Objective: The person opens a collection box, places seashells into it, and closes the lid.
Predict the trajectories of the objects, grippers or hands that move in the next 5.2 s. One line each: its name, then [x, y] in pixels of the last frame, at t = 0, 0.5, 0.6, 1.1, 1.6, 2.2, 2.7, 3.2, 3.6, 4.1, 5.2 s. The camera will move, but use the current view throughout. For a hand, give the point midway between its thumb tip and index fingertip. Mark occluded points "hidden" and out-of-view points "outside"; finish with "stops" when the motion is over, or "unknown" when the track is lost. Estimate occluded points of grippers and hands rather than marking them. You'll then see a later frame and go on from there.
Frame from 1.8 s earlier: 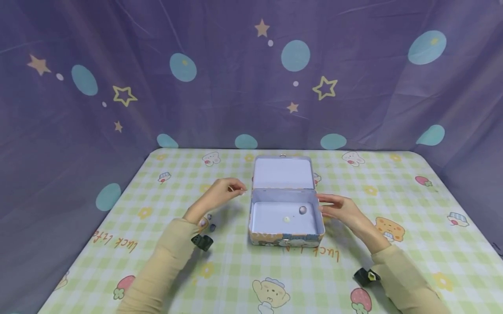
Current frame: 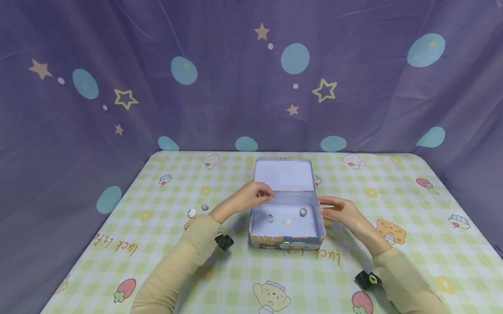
small cream seashell: [270, 218] [287, 208] stops
purple-gray seashell: [204, 208] [204, 208] [204, 208] [204, 208] [204, 208] [204, 208] [204, 208] [205, 206] [205, 207] [206, 206] [210, 199]
left hand: [267, 198] [258, 199] [255, 199] [233, 197] [214, 195] [201, 198] [200, 202] [201, 204] [201, 206] [201, 206] [206, 200]

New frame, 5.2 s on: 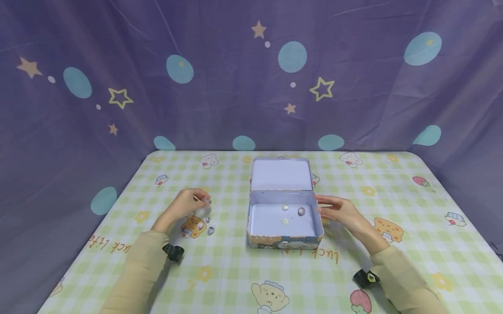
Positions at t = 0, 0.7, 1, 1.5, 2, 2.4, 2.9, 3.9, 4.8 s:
purple-gray seashell: [207, 200] [232, 195] [241, 196] [254, 198] [262, 200] [265, 201] [268, 211] [267, 207] [267, 207]
left hand: [203, 201] [228, 195] [238, 195] [251, 198] [258, 201] [262, 202] [265, 200] [224, 198] [189, 201]

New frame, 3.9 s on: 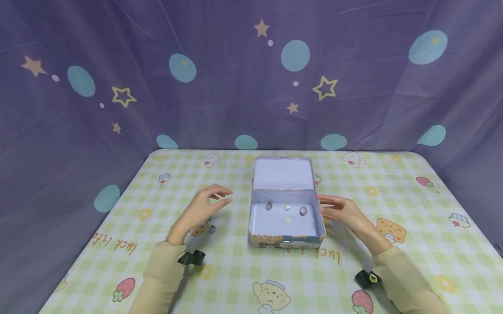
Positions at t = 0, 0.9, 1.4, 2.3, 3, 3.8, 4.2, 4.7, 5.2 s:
large white seashell: [190, 212] [190, 212] [190, 212] [192, 211] [193, 213] [195, 208] [202, 204] [217, 199] [233, 198]
left hand: [226, 197] [191, 200] [184, 208] [188, 212] [190, 213] [191, 209] [197, 205] [214, 200] [229, 199]

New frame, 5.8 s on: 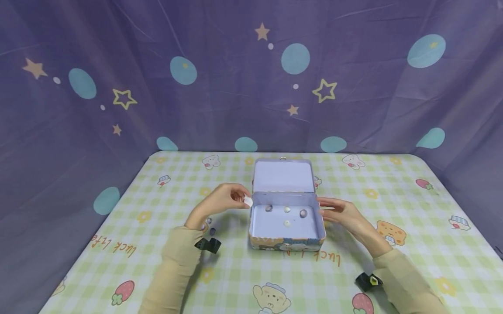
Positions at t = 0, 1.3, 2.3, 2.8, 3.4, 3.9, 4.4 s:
large white seashell: [248, 201] [273, 222] [281, 224] stops
left hand: [244, 202] [257, 203] [229, 210] [209, 214] [190, 220] [184, 229] [183, 231]

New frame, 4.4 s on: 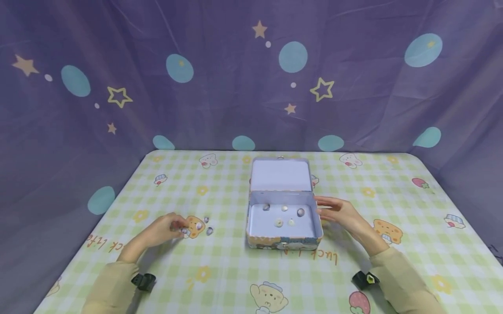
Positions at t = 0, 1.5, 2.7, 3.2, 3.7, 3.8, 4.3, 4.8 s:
small lavender and white seashell: [185, 230] [186, 226] [230, 208] [245, 207] [254, 207] [255, 207] [254, 219] [257, 220]
left hand: [180, 231] [183, 226] [228, 209] [243, 208] [251, 210] [252, 210] [252, 208] [230, 205]

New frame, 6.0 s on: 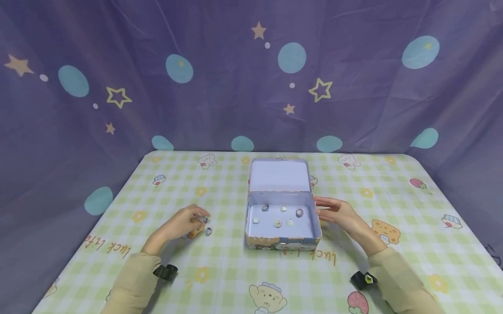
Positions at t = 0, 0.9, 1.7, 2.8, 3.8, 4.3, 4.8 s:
tiny gray seashell: [205, 220] [205, 220] [206, 220] [221, 211] [242, 203] [252, 202] [260, 205]
left hand: [201, 220] [202, 221] [202, 223] [217, 212] [239, 204] [248, 203] [256, 206]

